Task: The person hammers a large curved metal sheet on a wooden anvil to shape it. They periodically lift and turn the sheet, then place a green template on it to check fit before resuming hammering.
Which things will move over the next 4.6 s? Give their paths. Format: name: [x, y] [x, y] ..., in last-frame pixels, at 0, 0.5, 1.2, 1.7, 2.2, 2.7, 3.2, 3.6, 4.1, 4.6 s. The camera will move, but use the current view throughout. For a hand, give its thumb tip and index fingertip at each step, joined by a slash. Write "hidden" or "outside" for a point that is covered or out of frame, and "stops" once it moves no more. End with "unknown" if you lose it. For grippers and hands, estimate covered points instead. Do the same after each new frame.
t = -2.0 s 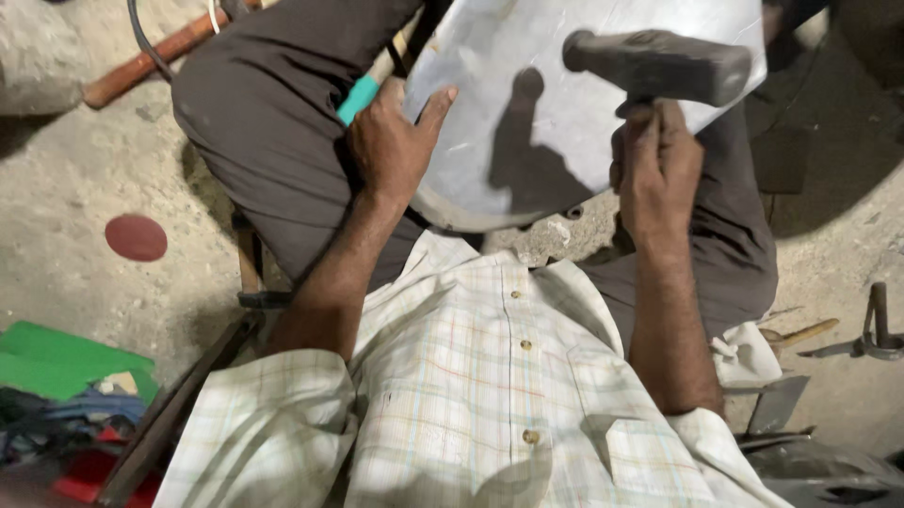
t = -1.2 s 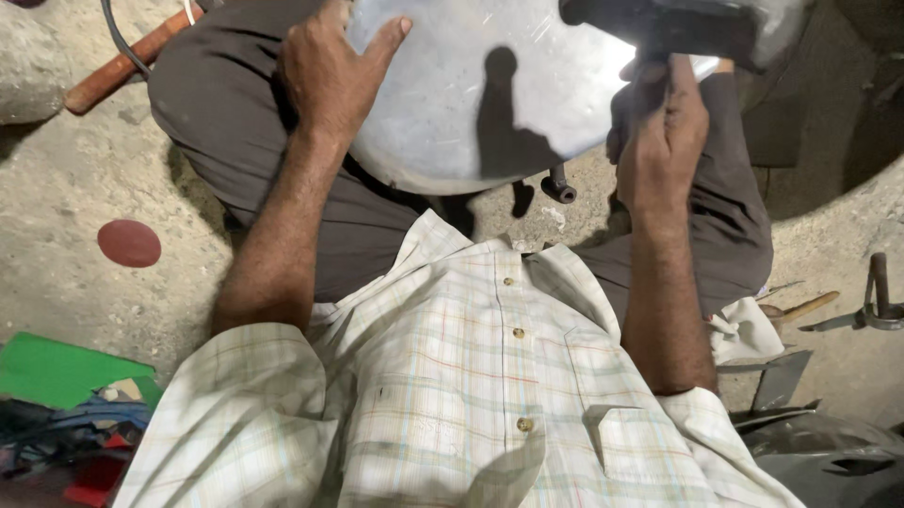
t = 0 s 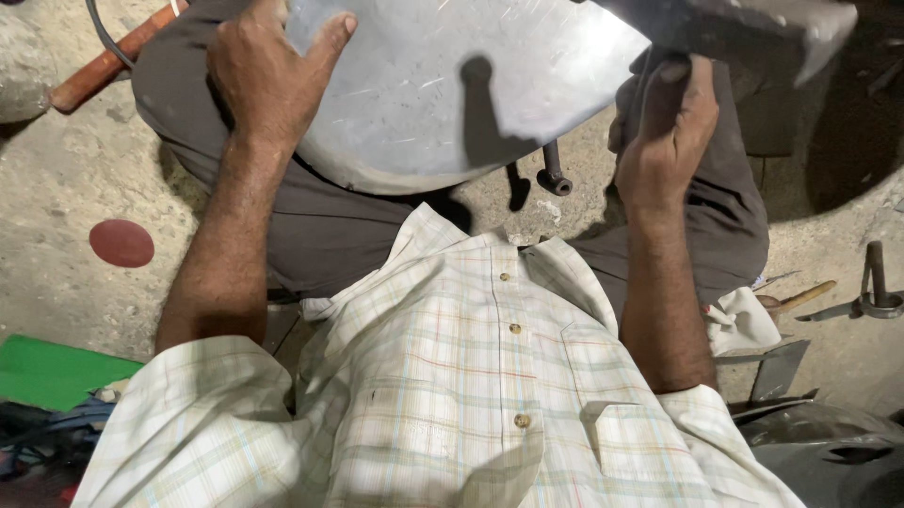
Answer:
large curved metal sheet: [452, 63] [424, 59] [461, 67] [500, 47] outside [492, 2] [490, 12] [514, 27] [508, 10] [504, 25]
steel hammer with wooden handle: [699, 31] [674, 74] [733, 55] [697, 31] [694, 43] [797, 247] [717, 366] [674, 369] stops
left hand: [343, 31]/[298, 23] [319, 38]/[269, 34] [354, 69]/[311, 90] [386, 94]/[341, 110] [359, 83]/[314, 100] [369, 64]/[323, 50] [375, 60]/[325, 18] [400, 65]/[348, 2] [404, 52]/outside [383, 73]/outside
right hand: [654, 78]/[624, 83] [622, 86]/[608, 90] [668, 84]/[635, 82] [628, 64]/[612, 67] [568, 59]/[568, 66] [650, 197]/[660, 194] [652, 306]/[637, 305] [623, 293]/[619, 290] outside [719, 302]/[741, 242]

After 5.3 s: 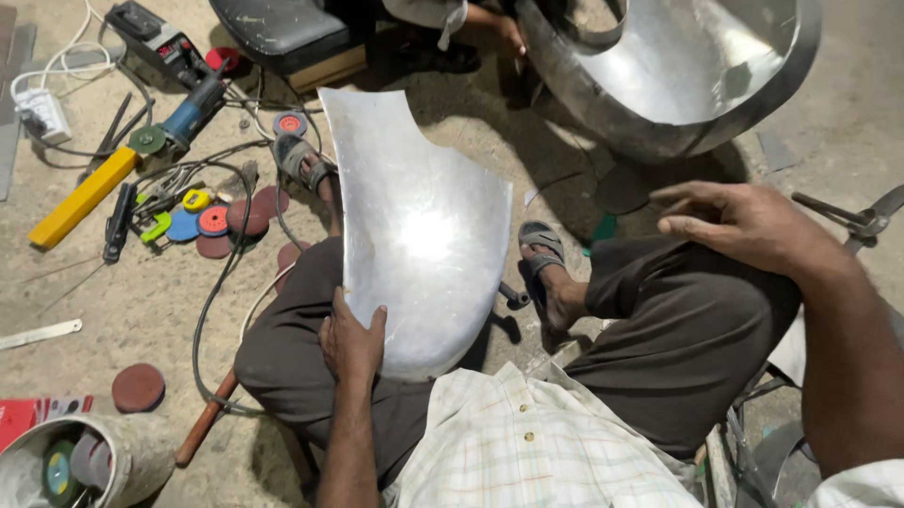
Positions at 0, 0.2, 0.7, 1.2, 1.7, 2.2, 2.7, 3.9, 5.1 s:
large curved metal sheet: [420, 233] [420, 230] [436, 224] [427, 235] [442, 239] [419, 222] [406, 213] [442, 218] [409, 190]
left hand: [385, 310]/[336, 287] [381, 310]/[337, 291] [376, 306]/[341, 293] [364, 298]/[330, 290] [354, 271]/[317, 259] [333, 241]/[294, 211] [329, 236]/[300, 198] [362, 273]/[333, 267] [310, 246]/[280, 253]
right hand: [668, 221]/[667, 198] [649, 229]/[655, 203] [771, 166]/[821, 180] [654, 183]/[662, 196] [692, 178]/[639, 203] [677, 188]/[642, 210] [682, 201]/[662, 219] [750, 142]/[733, 169] [701, 332]/[714, 355]

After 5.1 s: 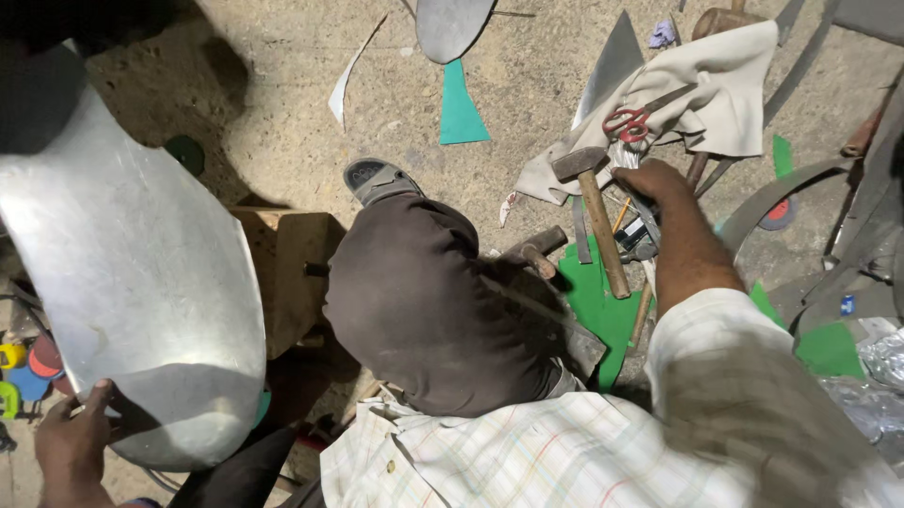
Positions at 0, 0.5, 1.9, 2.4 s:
large curved metal sheet: [127, 268] [137, 284] [158, 289] [158, 289]
off-white cloth: [685, 102] [685, 102] [687, 265] [651, 251]
red-handled scissors: [637, 119] [762, 83] [804, 78] hidden
bundle of shiny metal strips: [631, 172] [823, 155] [774, 169] hidden
left hand: [109, 373]/[94, 392] [112, 366]/[102, 382] [74, 393]/[19, 386] outside
right hand: [606, 168]/[632, 179] [853, 151]/[821, 174] [679, 244]/[685, 220] [563, 120]/[558, 52]

